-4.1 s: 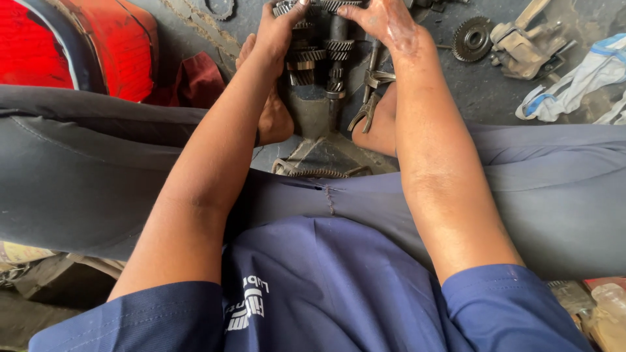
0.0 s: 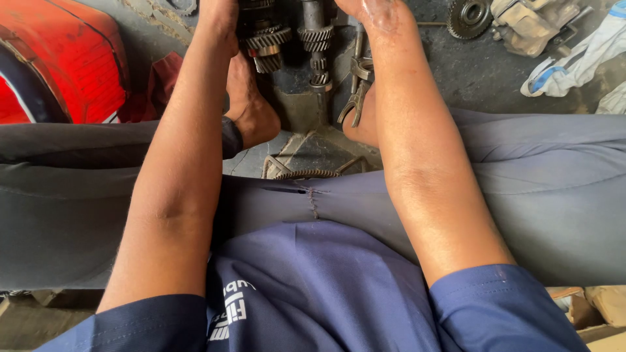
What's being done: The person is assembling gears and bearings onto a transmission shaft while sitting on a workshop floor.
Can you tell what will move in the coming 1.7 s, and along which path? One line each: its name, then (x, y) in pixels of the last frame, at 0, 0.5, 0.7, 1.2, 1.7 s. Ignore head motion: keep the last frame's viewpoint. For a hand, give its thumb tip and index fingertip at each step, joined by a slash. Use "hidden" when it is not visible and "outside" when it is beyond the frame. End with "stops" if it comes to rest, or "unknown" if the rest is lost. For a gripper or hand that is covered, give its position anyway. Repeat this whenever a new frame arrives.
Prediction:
transmission shaft with many stacked gears: (262, 25) (271, 20) (270, 21) (273, 22) (273, 15)
left hand: outside outside outside outside (283, 10)/outside

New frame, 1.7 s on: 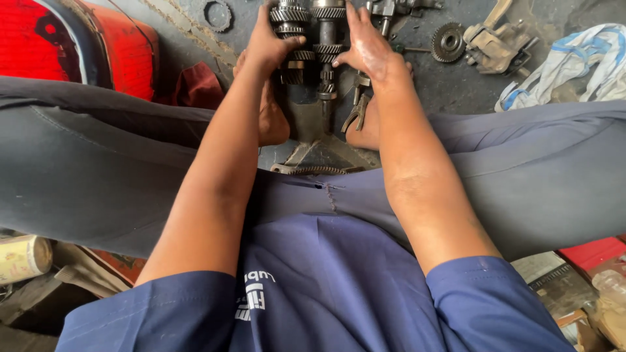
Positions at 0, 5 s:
transmission shaft with many stacked gears: (294, 45) (306, 33)
dark countershaft with helical gears: (329, 52) (347, 42)
right hand: (334, 66)/outside outside

